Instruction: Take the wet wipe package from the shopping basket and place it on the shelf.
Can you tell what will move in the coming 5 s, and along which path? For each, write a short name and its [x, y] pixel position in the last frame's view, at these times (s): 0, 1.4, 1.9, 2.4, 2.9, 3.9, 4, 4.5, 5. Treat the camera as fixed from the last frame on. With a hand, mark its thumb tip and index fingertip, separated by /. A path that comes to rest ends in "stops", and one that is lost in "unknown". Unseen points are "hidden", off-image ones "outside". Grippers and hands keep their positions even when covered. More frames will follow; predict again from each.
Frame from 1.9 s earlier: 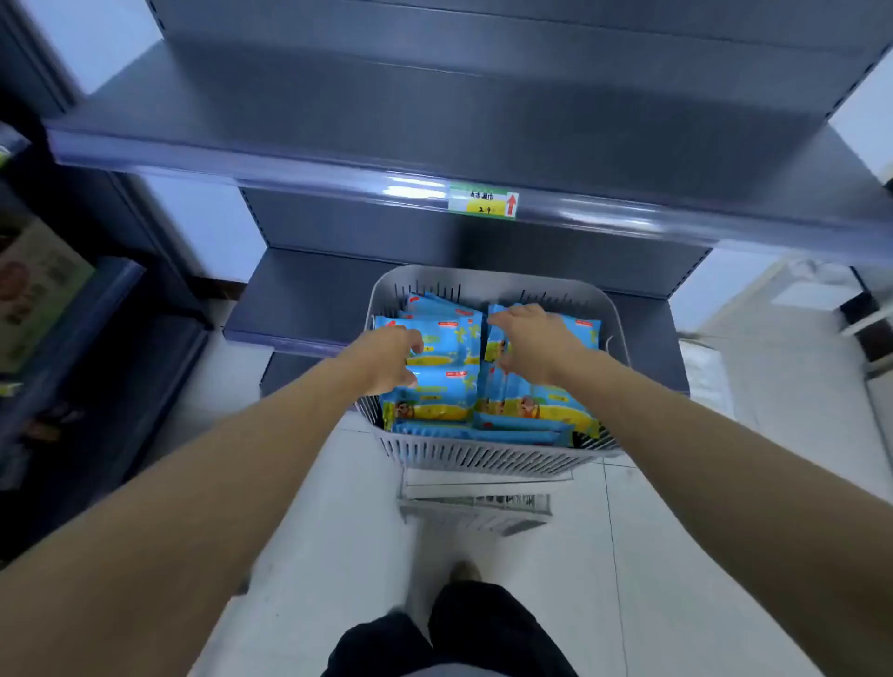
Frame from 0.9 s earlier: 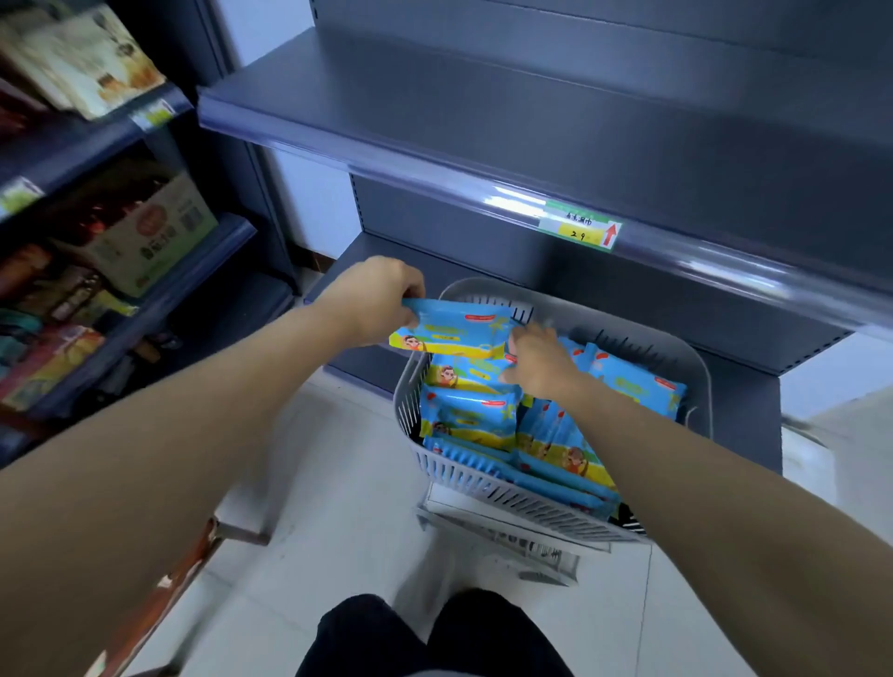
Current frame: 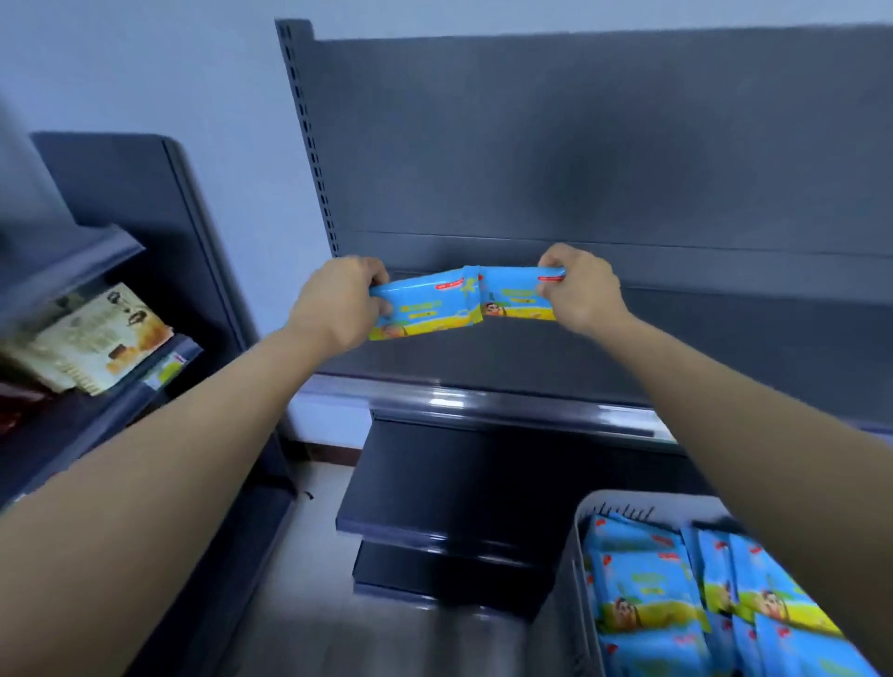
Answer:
blue and yellow wet wipe pack: [426, 304] [401, 275] [401, 284] stops
blue and yellow wet wipe pack: [519, 293] [443, 279] stops
blue and yellow wet wipe pack: [647, 589] [647, 589] [647, 589] [647, 589] [647, 589] [647, 589] [647, 589] [656, 581] [708, 505]
blue and yellow wet wipe pack: hidden hidden hidden hidden [786, 587] [786, 587] [786, 587] [769, 581] [811, 468]
left hand: [384, 307]/[381, 296] [380, 265]/[388, 255] [391, 228]/[393, 204] [421, 166]/[427, 100] [665, 302]/[688, 214] [681, 578]/[669, 535] [672, 590]/[661, 546] [633, 584]/[621, 551] [694, 504]/[689, 479]
right hand: [547, 281]/[542, 272] [454, 247]/[453, 237] [443, 223]/[452, 204] [483, 185]/[497, 115] [722, 338]/[753, 255] [820, 587]/[800, 534] [822, 595]/[795, 542] [815, 606]/[791, 547] [844, 458]/[817, 440]

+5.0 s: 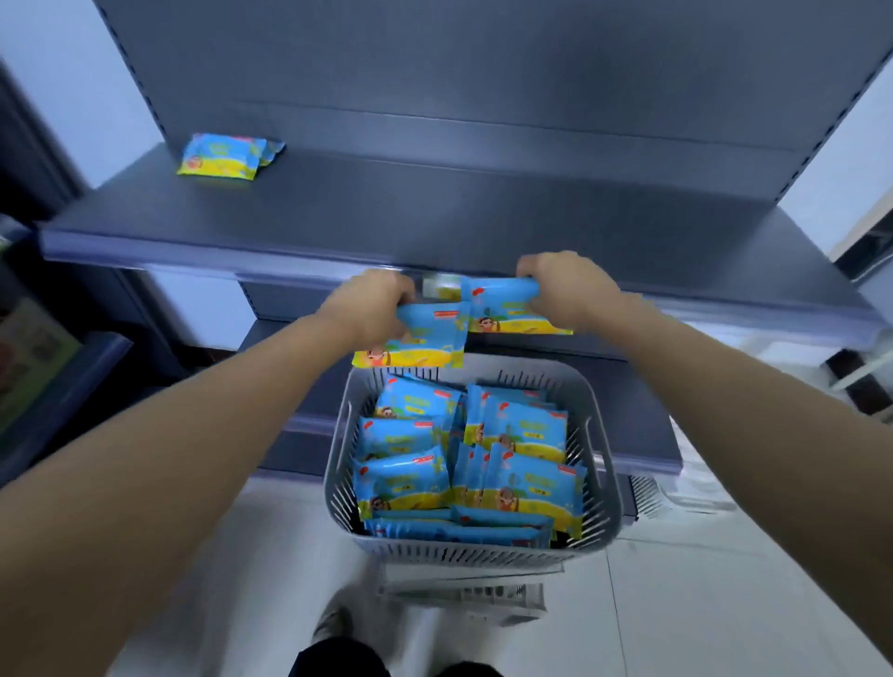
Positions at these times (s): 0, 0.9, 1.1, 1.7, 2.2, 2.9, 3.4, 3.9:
blue and yellow wet wipe pack: [414, 336] [163, 174] [172, 175] [231, 182] [211, 167] stops
blue and yellow wet wipe pack: [513, 307] [222, 154] [222, 155] [233, 154] stops
left hand: [404, 336]/[401, 314] [136, 164]/[147, 150] [150, 165]/[157, 156] [221, 168]/[221, 143] [202, 82]/[196, 37] [347, 152]/[331, 60] [410, 420]/[415, 381] [393, 490]/[399, 445]
right hand: [537, 297]/[525, 284] [227, 145]/[219, 124] [227, 145]/[228, 132] [270, 127]/[268, 117] [248, 92]/[242, 37] [420, 161]/[419, 64] [497, 403]/[493, 356] [538, 480]/[531, 442]

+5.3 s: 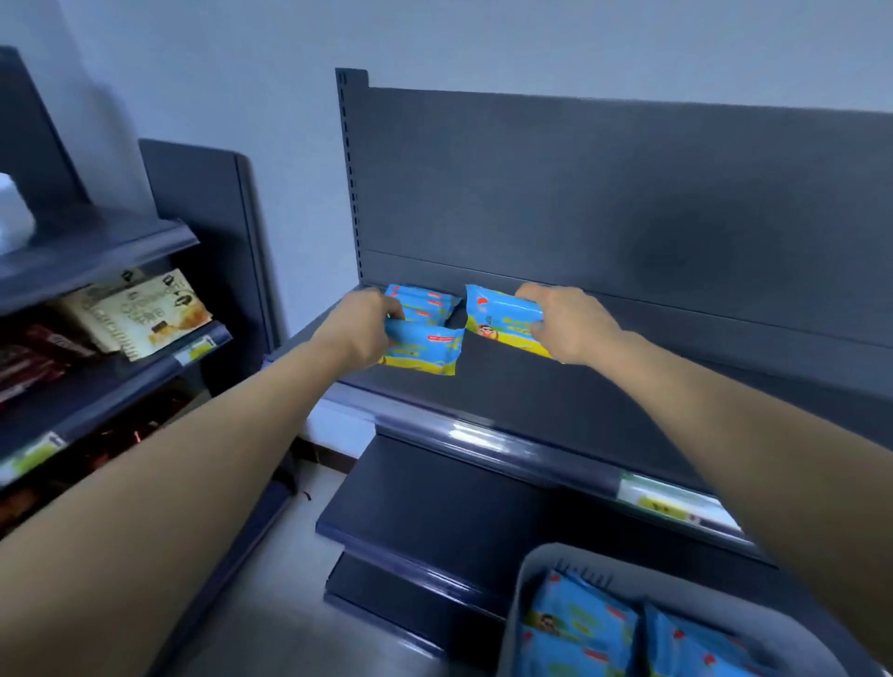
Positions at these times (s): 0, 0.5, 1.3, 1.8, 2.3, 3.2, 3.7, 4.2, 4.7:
blue and yellow wet wipe pack: [421, 348] [375, 331] [359, 322] [395, 319] stops
blue and yellow wet wipe pack: [505, 320] [430, 281] [390, 333] [393, 354] stops
blue and yellow wet wipe pack: hidden hidden hidden hidden outside outside outside outside [639, 439]
blue and yellow wet wipe pack: hidden hidden hidden hidden outside outside outside outside [671, 373]
left hand: [386, 335]/[399, 316] [358, 327]/[366, 316] [358, 302]/[369, 285] [378, 297]/[387, 281] [521, 335]/[530, 305] outside/[661, 656] outside outside [601, 434]/[603, 414]
right hand: [545, 321]/[520, 302] [469, 290]/[450, 275] [411, 334]/[418, 323] [431, 307]/[437, 289] [586, 333]/[595, 304] outside/[745, 659] outside/[754, 660] [820, 676]/[787, 647] [723, 370]/[698, 354]

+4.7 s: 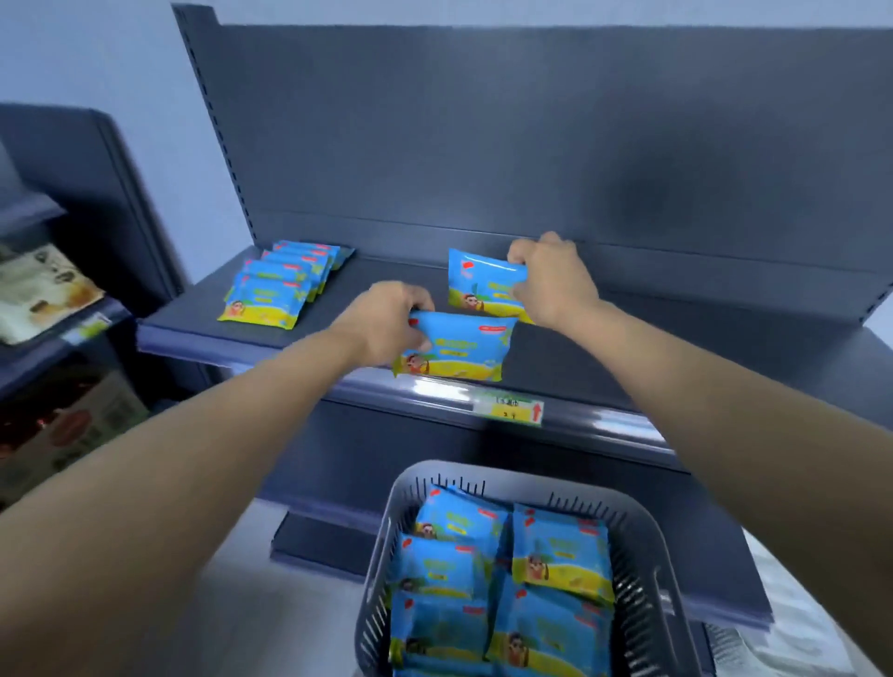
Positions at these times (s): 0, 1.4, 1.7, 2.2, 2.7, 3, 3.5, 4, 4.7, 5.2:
blue and yellow wet wipe pack: [455, 346] [384, 277] [380, 279] [377, 280] [375, 280] [375, 280] [375, 280] [375, 280] [375, 280] hidden
blue and yellow wet wipe pack: [490, 286] [391, 242] stops
blue and yellow wet wipe pack: [440, 569] [440, 569] [440, 569] [440, 569] [440, 569] [440, 569] [443, 567] [450, 568] [375, 319] [341, 297]
blue and yellow wet wipe pack: [550, 631] [550, 631] [550, 631] [550, 631] [550, 631] [550, 631] [542, 629] [554, 580] [429, 287] [370, 272]
left hand: [423, 346]/[425, 328] [368, 259]/[368, 239] [366, 252]/[366, 233] [393, 243]/[393, 213] [487, 504]/[487, 460] [470, 608]/[468, 565] [429, 618]/[437, 590] [436, 564]/[438, 549] [355, 309]/[358, 302] [324, 278]/[330, 272]
right hand: [534, 279]/[515, 267] [417, 235]/[410, 227] [411, 234]/[408, 226] [430, 240]/[427, 214] [539, 476]/[530, 438] [550, 587]/[542, 544] [555, 640]/[556, 602] [562, 577]/[556, 554] [441, 285]/[441, 271] [385, 277]/[385, 259]

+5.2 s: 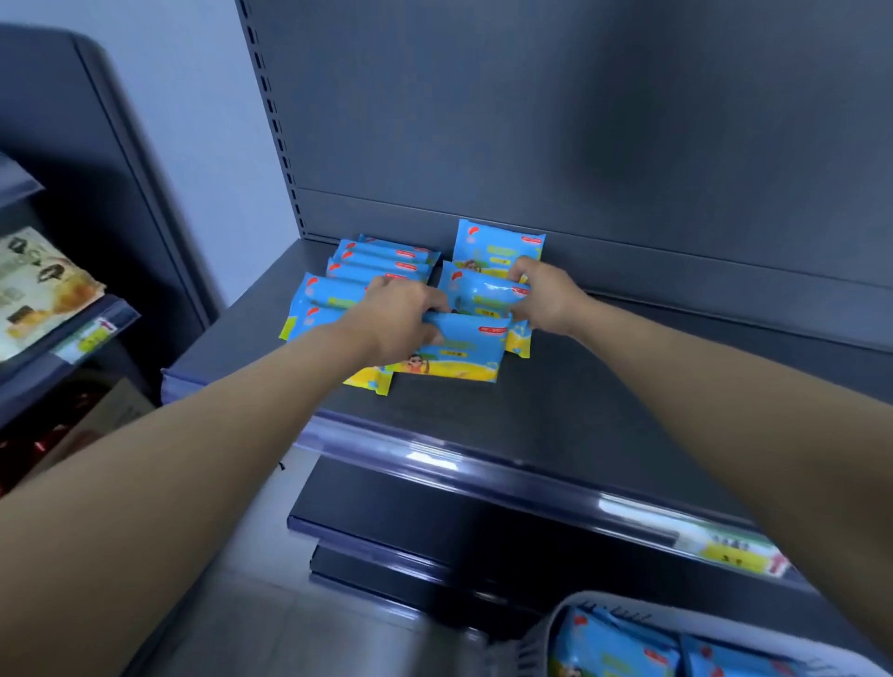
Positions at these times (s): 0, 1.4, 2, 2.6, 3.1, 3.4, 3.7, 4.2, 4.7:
blue and yellow wet wipe pack: outside outside outside outside outside outside [618, 520] [456, 393] [463, 361]
blue and yellow wet wipe pack: outside outside outside outside outside [792, 624] [734, 441] [507, 356] [493, 306]
left hand: [441, 328]/[445, 315] [820, 490]/[816, 404] outside outside outside outside [611, 545]/[618, 519] [435, 394]/[447, 367] [443, 352]/[453, 328]
right hand: [509, 312]/[510, 286] [883, 476]/[881, 395] outside outside outside/[790, 667] [835, 631]/[825, 588] [767, 448]/[772, 397] [513, 371]/[501, 330] [502, 317]/[513, 280]

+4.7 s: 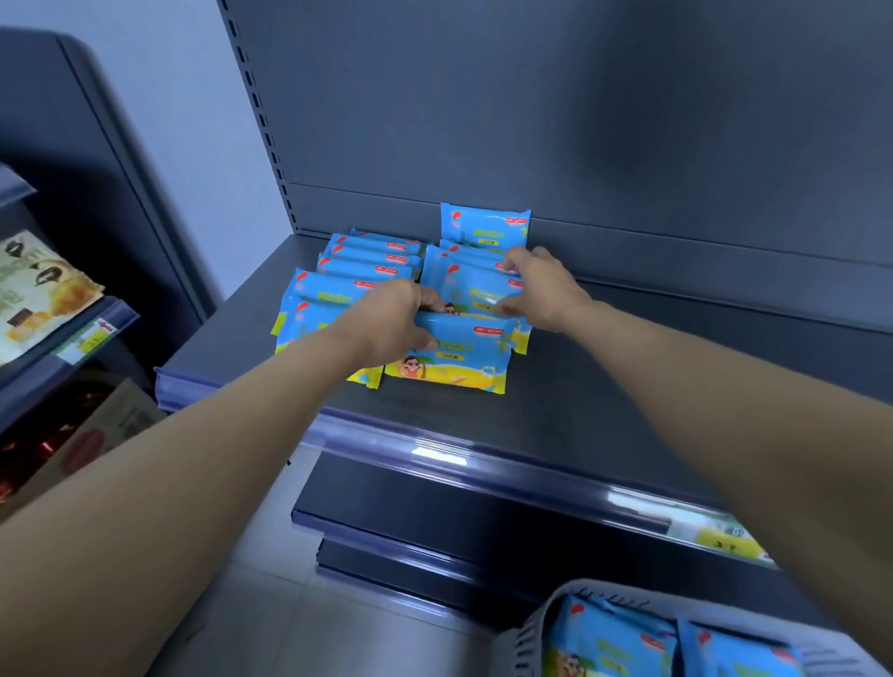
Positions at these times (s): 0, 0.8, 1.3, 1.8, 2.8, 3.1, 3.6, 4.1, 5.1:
blue and yellow wet wipe pack: [453, 352] [485, 337] [471, 350] [471, 350] [471, 350] [471, 350] [471, 350] hidden hidden
blue and yellow wet wipe pack: [483, 296] [505, 306] [505, 306] [505, 306] [505, 306] [505, 306] [505, 306] hidden hidden
blue and yellow wet wipe pack: [611, 645] [611, 645] [611, 645] [611, 645] [608, 654] [610, 657] [607, 584] [337, 358] [353, 314]
blue and yellow wet wipe pack: outside outside outside outside [726, 659] [718, 641] [691, 475] [466, 352] [449, 331]
left hand: [431, 343]/[442, 319] [471, 322]/[468, 278] [670, 601]/[679, 530] outside/[645, 664] [586, 658]/[602, 593] [581, 665]/[613, 603] [595, 609]/[596, 549] [300, 356]/[306, 318] [330, 323]/[326, 270]
right hand: [493, 307]/[503, 269] [557, 326]/[557, 300] [749, 566]/[728, 506] outside/[761, 672] outside/[776, 643] outside/[770, 631] [798, 523]/[769, 473] [503, 359]/[479, 318] [477, 343]/[486, 299]

